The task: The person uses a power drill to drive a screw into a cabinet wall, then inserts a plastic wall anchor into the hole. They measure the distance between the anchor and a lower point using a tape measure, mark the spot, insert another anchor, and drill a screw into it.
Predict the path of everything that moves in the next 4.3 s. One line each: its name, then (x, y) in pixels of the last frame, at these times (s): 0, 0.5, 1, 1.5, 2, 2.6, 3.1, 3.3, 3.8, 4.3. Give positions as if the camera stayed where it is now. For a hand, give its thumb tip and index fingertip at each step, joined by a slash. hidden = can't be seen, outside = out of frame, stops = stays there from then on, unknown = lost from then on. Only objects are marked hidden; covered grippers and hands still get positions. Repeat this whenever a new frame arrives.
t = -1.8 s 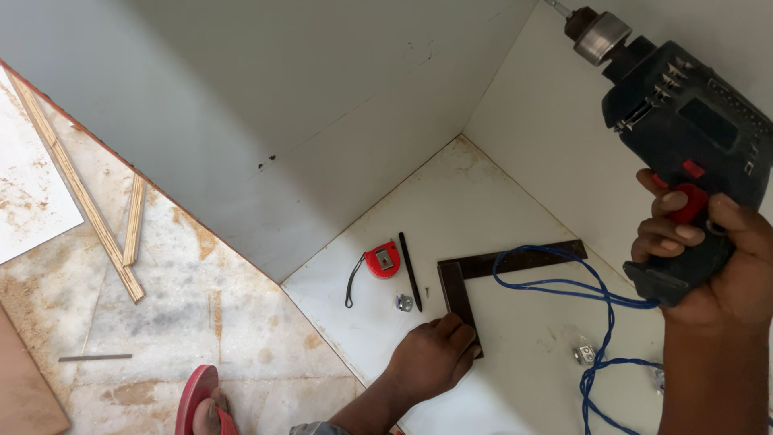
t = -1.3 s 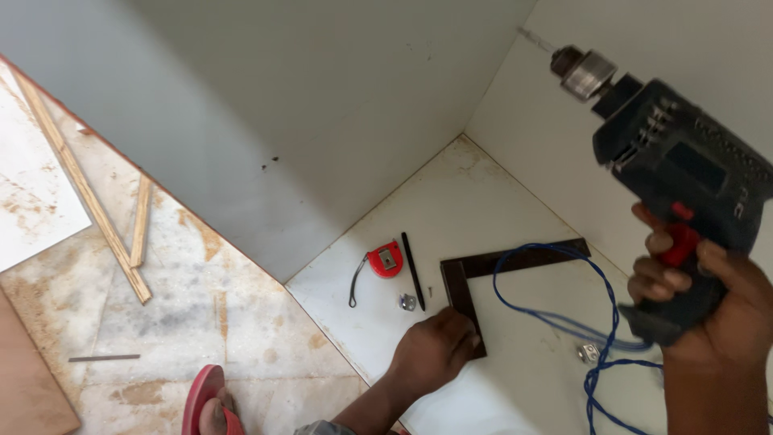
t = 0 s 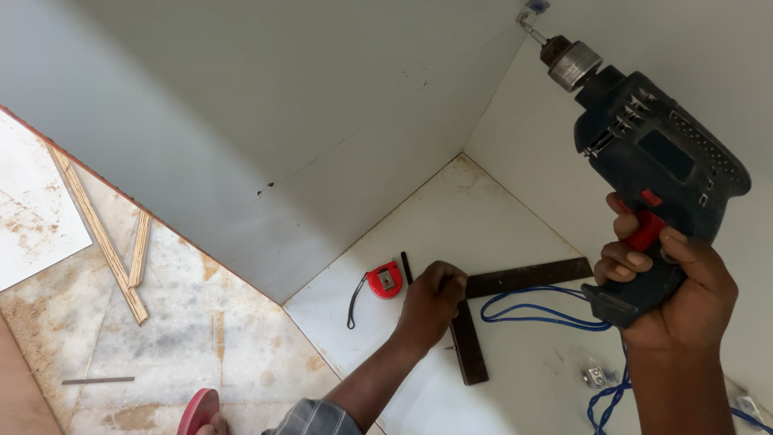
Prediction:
dark corded power drill: (658, 163) (669, 160) (666, 160) (668, 159) (662, 160) (666, 163) (670, 165) (671, 159) (683, 153) (685, 177)
small metal bracket: (531, 12) (531, 12) (531, 12) (531, 12) (531, 12) (531, 12) (531, 12) (531, 12) (506, 49) hidden
left hand: (461, 279)/(463, 284) (441, 283)/(443, 286) (438, 280)/(440, 283) (448, 270)/(453, 272) (498, 254)/(505, 258) (517, 231)/(523, 235) (484, 148)/(491, 153) (484, 126)/(491, 131) (497, 90)/(492, 113) (500, 58)/(505, 80)
right hand: (673, 237)/(623, 197) (681, 238)/(631, 197) (677, 239)/(627, 199) (678, 240)/(627, 202) (672, 240)/(624, 199) (676, 224)/(634, 204) (685, 230)/(634, 210) (688, 225)/(635, 207) (708, 223)/(651, 208) (714, 246)/(657, 222)

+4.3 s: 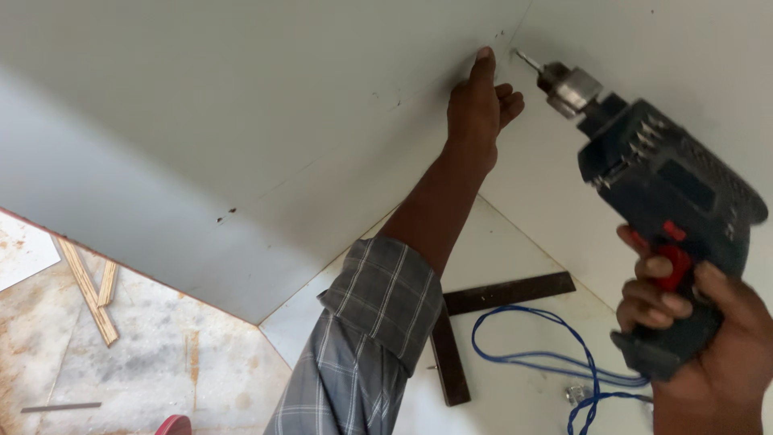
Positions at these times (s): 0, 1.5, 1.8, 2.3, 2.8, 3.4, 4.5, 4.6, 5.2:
dark corded power drill: (676, 193) (618, 404) (610, 409) (607, 415) (592, 411) (589, 433) outside stops
small metal bracket with blue film: (389, 345) (389, 345) (389, 345) (389, 345) (389, 345) (389, 345) hidden hidden (373, 360)
left hand: (485, 54)/(491, 77) (471, 215)/(481, 207) (490, 214)/(498, 211) (487, 252)/(490, 251) (394, 367)/(392, 364) (356, 416)/(351, 400) (344, 395)/(342, 361) (344, 393)/(347, 364) (336, 390)/(340, 361)
right hand: (704, 272)/(644, 239) outside/(593, 413) outside/(578, 417) outside/(577, 418) outside/(573, 419) outside (356, 360)/(367, 351) (355, 358)/(365, 353) (370, 381)/(370, 352)

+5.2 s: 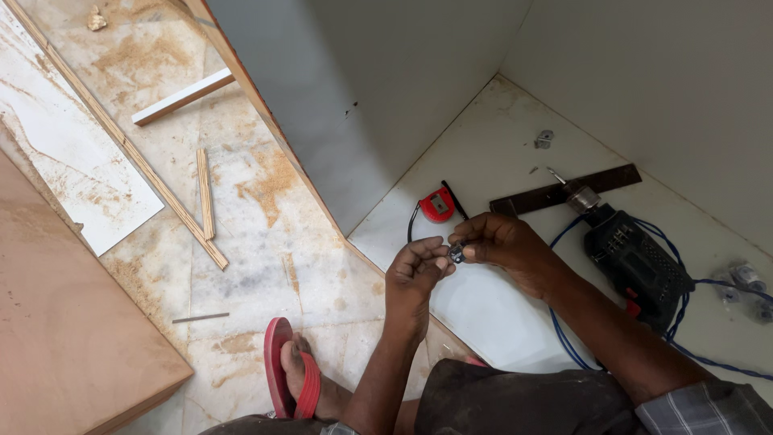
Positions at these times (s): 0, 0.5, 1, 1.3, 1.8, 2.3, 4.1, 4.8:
small metal bracket with blue film: (457, 253) (448, 264) (438, 260) (438, 261) (439, 262) (436, 259) (398, 162) hidden
left hand: (443, 260)/(440, 241) (439, 266)/(445, 254) (430, 266)/(439, 249) (434, 267)/(439, 250) (429, 260)/(438, 252) (430, 267)/(436, 248) (400, 179)/(415, 157) (373, 115)/(360, 113)
right hand: (467, 253)/(460, 236) (465, 264)/(465, 257) (478, 245)/(480, 240) (479, 245)/(480, 241) (480, 242)/(485, 238) (480, 241)/(484, 238) (419, 168)/(408, 162) unknown

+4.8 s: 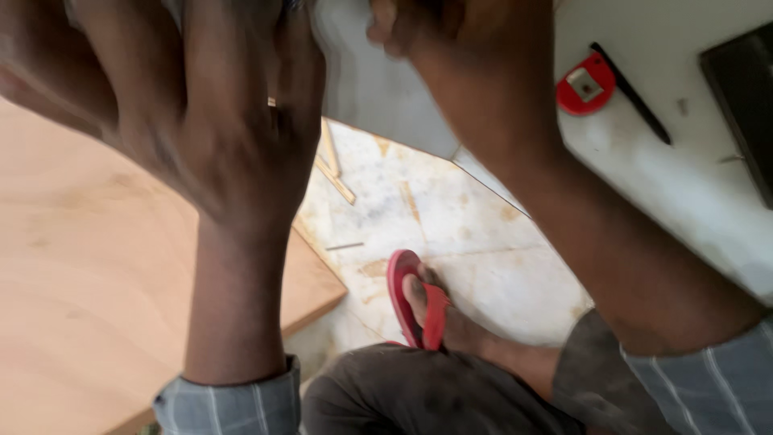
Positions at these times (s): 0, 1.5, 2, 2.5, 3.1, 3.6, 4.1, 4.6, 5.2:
left hand: (288, 50)/(263, 60) (314, 21)/(276, 73) (299, 20)/(270, 74) (298, 21)/(263, 79) (297, 25)/(265, 83) (297, 29)/(267, 85) (305, 30)/(268, 83) (311, 34)/(275, 82) (320, 43)/(276, 81)

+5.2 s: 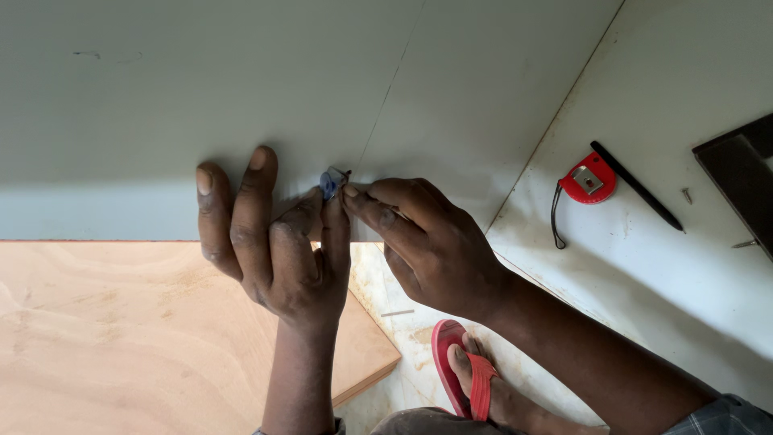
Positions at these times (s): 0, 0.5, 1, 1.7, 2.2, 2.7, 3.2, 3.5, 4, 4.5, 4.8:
small metal bracket with blue film: (332, 182) (342, 189) (345, 193) (345, 191) (339, 193) (336, 195) (337, 194) (338, 190) (337, 188) (336, 194) (338, 195)
left hand: (340, 180)/(314, 207) (350, 189)/(326, 217) (351, 196)/(332, 218) (345, 191)/(330, 219) (336, 194)/(325, 225) (334, 196)/(325, 222) (338, 196)/(323, 219) (325, 218)/(245, 233) (338, 204)/(313, 194) (336, 206)/(320, 208) (337, 204)/(323, 204)
right hand: (394, 230)/(351, 194) (395, 232)/(360, 195) (391, 238)/(357, 198) (389, 236)/(364, 194) (381, 232)/(353, 192) (375, 234)/(350, 190) (376, 233)/(351, 193) (393, 230)/(356, 188) (385, 230)/(357, 186) (371, 231)/(353, 191) (376, 233)/(357, 194)

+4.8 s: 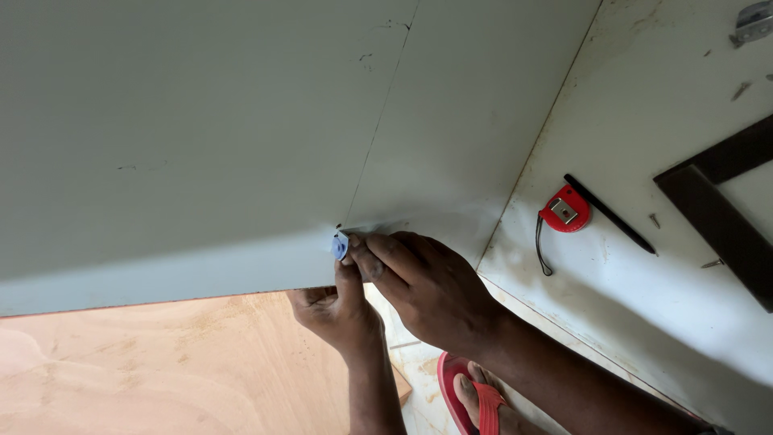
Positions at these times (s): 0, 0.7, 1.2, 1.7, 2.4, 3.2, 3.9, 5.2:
red tape measure: (564, 210) (540, 221) (524, 229) (518, 308) hidden hidden outside (364, 397)
small metal bracket with blue film: (341, 245) (351, 232) (279, 288) (236, 305) (290, 254) (299, 233) (334, 222) (317, 243)
left hand: (340, 252)/(327, 253) (346, 243)/(322, 246) (284, 294)/(246, 301) (250, 309)/(229, 316) (301, 262)/(286, 271) (310, 240)/(288, 256) (345, 231)/(317, 240) (323, 254)/(312, 257)
right hand: (377, 278)/(358, 245) (498, 189)/(470, 166) (538, 247)/(568, 205) (521, 319)/(542, 265) unknown

